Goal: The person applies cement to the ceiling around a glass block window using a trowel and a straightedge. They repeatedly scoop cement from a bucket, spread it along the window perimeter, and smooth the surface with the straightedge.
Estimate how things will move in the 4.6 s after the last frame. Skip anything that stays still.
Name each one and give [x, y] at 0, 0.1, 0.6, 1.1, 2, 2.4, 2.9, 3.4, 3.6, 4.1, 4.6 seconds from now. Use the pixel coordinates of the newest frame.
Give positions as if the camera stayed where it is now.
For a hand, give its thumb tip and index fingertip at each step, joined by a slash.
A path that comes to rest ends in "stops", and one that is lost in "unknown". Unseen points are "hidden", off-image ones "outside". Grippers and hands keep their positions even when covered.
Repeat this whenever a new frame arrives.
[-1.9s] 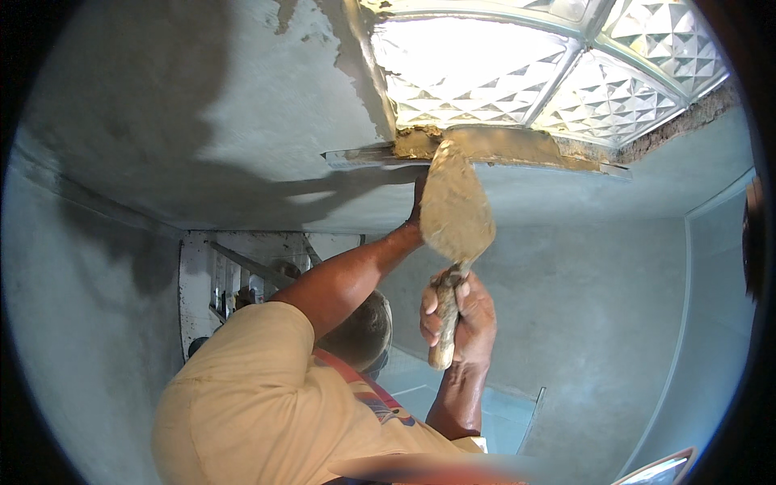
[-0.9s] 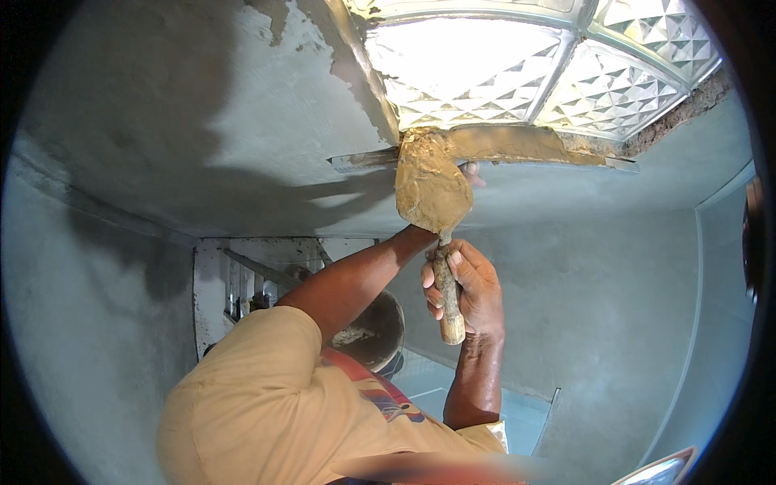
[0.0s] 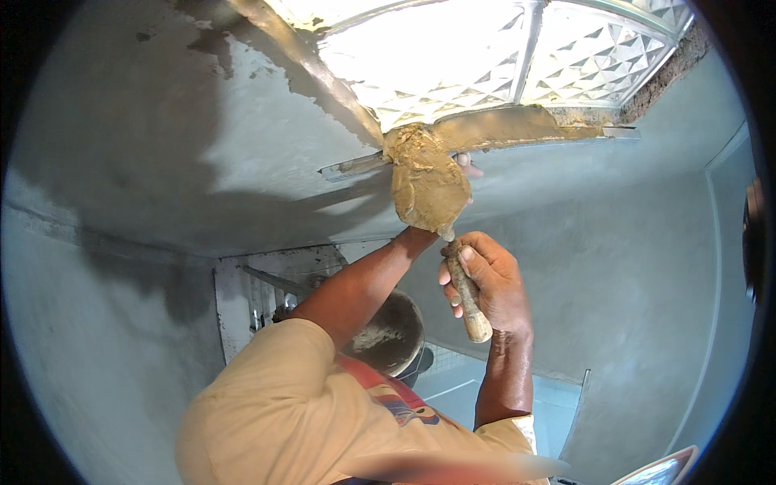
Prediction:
pointed trowel with wooden handle: [438, 212] [439, 213] [484, 227] [438, 211] [466, 205] [434, 217] [499, 201] [566, 192] [522, 200] [574, 190] [442, 324]
left hand: [463, 155]/[474, 170] [460, 165]/[469, 169] [464, 173]/[475, 169] [462, 158]/[477, 173] [452, 167]/[463, 166] [458, 152]/[474, 176] [452, 155]/[462, 159] [450, 150]/[468, 173] [442, 149]/[461, 164] [444, 147]/[463, 170] [433, 128]/[453, 151]
right hand: [463, 245]/[448, 253] [467, 246]/[450, 252] [499, 270]/[478, 268] [472, 241]/[459, 249] [498, 242]/[480, 247] [470, 253]/[456, 261] [527, 237]/[510, 245] [583, 231]/[563, 233] [548, 244]/[527, 248] [588, 233]/[565, 236] [458, 358]/[454, 364]

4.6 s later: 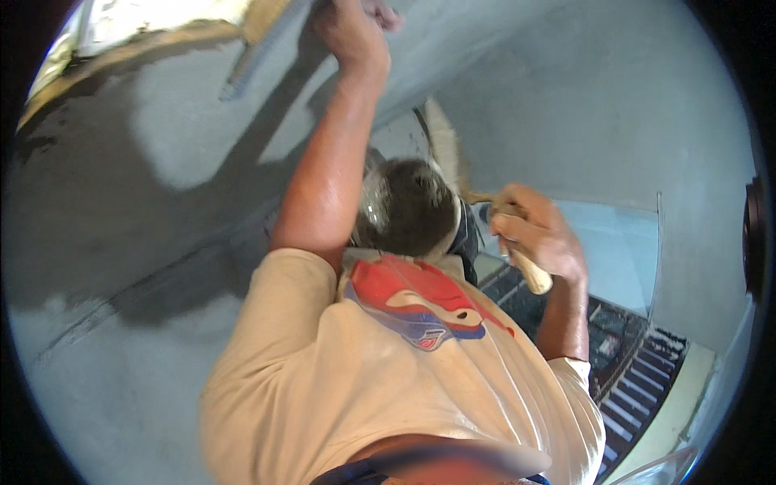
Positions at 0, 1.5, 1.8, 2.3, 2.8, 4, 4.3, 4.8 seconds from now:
pointed trowel with wooden handle: [461, 182] [441, 224] [445, 220] [470, 27] outside outside outside outside
right hand: [495, 220]/[496, 226] [441, 260]/[458, 251] [451, 266]/[467, 251] [492, 111]/[507, 90] outside [546, 30]/[497, 36] [538, 1]/[495, 4] outside

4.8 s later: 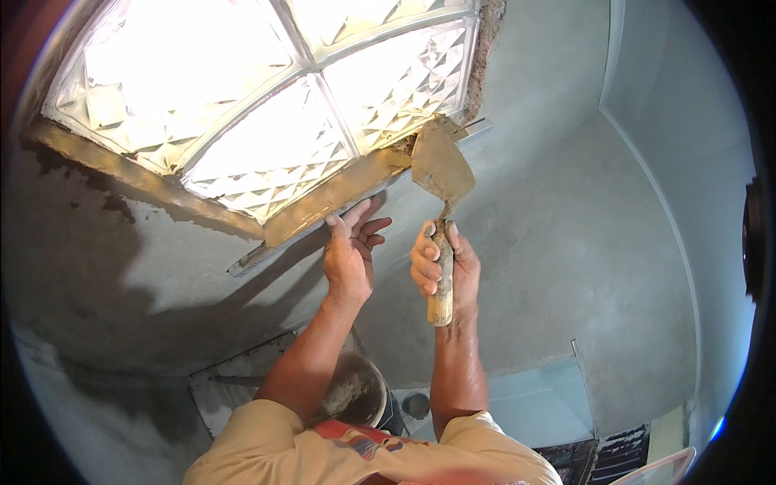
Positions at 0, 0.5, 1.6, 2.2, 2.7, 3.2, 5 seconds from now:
pointed trowel with wooden handle: [445, 189] [419, 204] [424, 232] [460, 188] [441, 191] [452, 180] [383, 236]
left hand: [327, 215]/[368, 201] [327, 216]/[367, 200] [324, 216]/[365, 201] [329, 216]/[367, 200] [327, 215]/[365, 201] [324, 215]/[362, 201] [333, 225]/[363, 229]
right hand: [457, 224]/[429, 227] [432, 240]/[404, 243] [435, 268]/[410, 275] [471, 220]/[446, 226] [450, 226]/[424, 229] [461, 216]/[434, 219] [409, 260]/[385, 272]

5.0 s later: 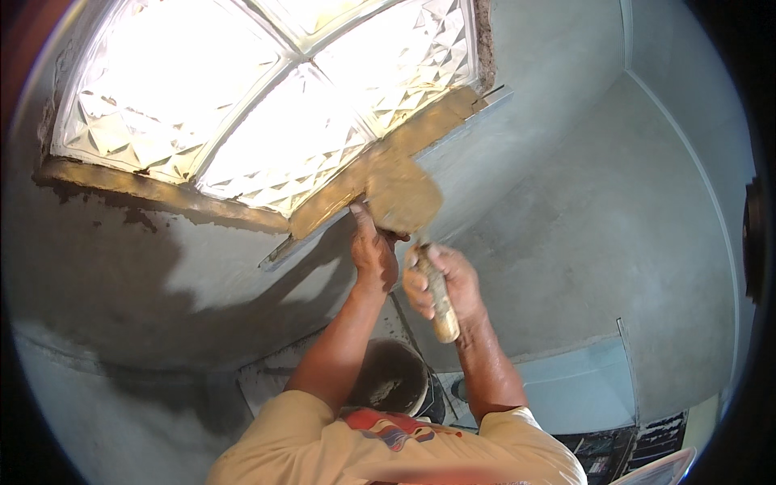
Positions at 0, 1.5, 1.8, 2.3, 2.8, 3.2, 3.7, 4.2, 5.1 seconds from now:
pointed trowel with wooden handle: [410, 217] [414, 210] [404, 229] [454, 175] [472, 168] [482, 152] [383, 265] [418, 385] [407, 381]
left hand: [361, 210]/[393, 212] [358, 205]/[399, 209] [373, 212]/[388, 205] [347, 201]/[389, 183] [347, 200]/[387, 181] [346, 200]/[388, 180] [374, 200]/[384, 179] [343, 182]/[381, 165] [345, 180]/[378, 157]
right hand: [439, 240]/[415, 254] [434, 240]/[409, 253] [430, 254]/[405, 267] [474, 207]/[448, 218] [488, 202]/[462, 211] [493, 192]/[469, 200] [416, 289]/[391, 306] [442, 406]/[448, 407] [417, 400]/[426, 396]

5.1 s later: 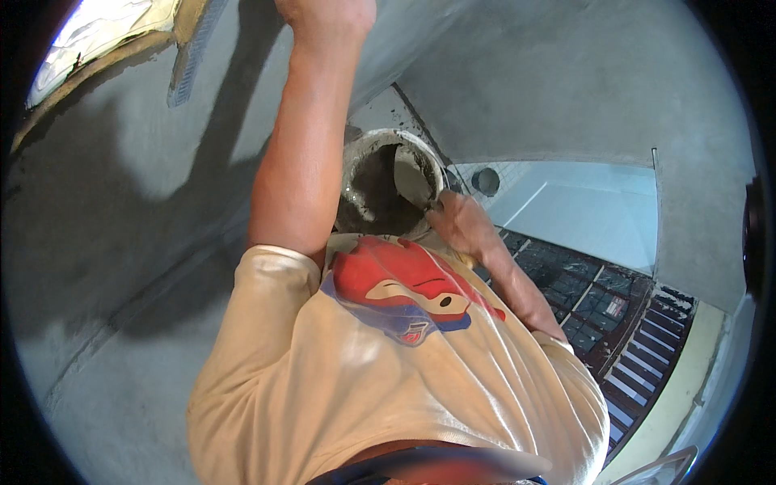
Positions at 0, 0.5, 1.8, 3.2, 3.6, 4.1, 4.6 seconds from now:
pointed trowel with wooden handle: [420, 189] outside hidden outside outside outside outside
right hand: [434, 214]/[444, 207] [554, 38]/[531, 36] outside [502, 5]/[445, 17] outside/[441, 9] outside/[434, 5] [480, 4]/[439, 17]

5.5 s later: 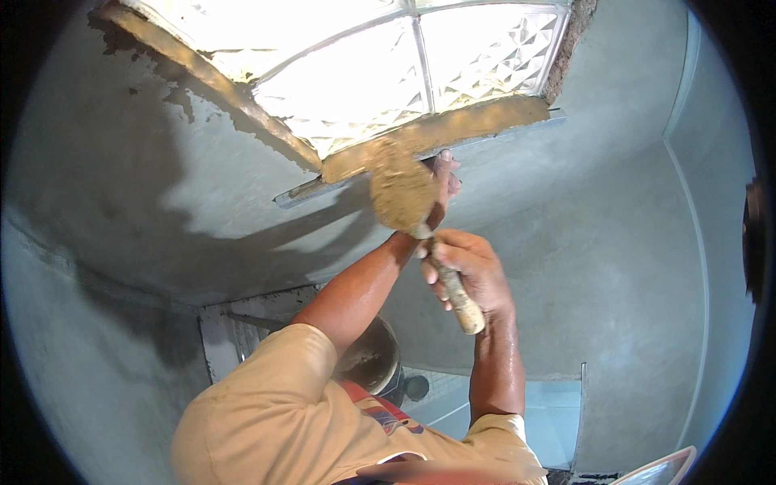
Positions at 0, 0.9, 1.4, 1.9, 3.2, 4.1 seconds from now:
pointed trowel with wooden handle: [411, 216] [542, 159] [549, 236] [366, 365] [378, 370] [528, 157]
left hand: [454, 161]/[453, 161] [435, 150]/[450, 166] [438, 149]/[453, 166] [443, 129]/[458, 153] [439, 132]/[452, 150] [437, 147]/[463, 144]
right hand: [444, 242]/[430, 250] [559, 195]/[538, 203] [554, 268]/[531, 270] [384, 387]/[382, 380] [377, 396]/[384, 394] [529, 187]/[503, 186]

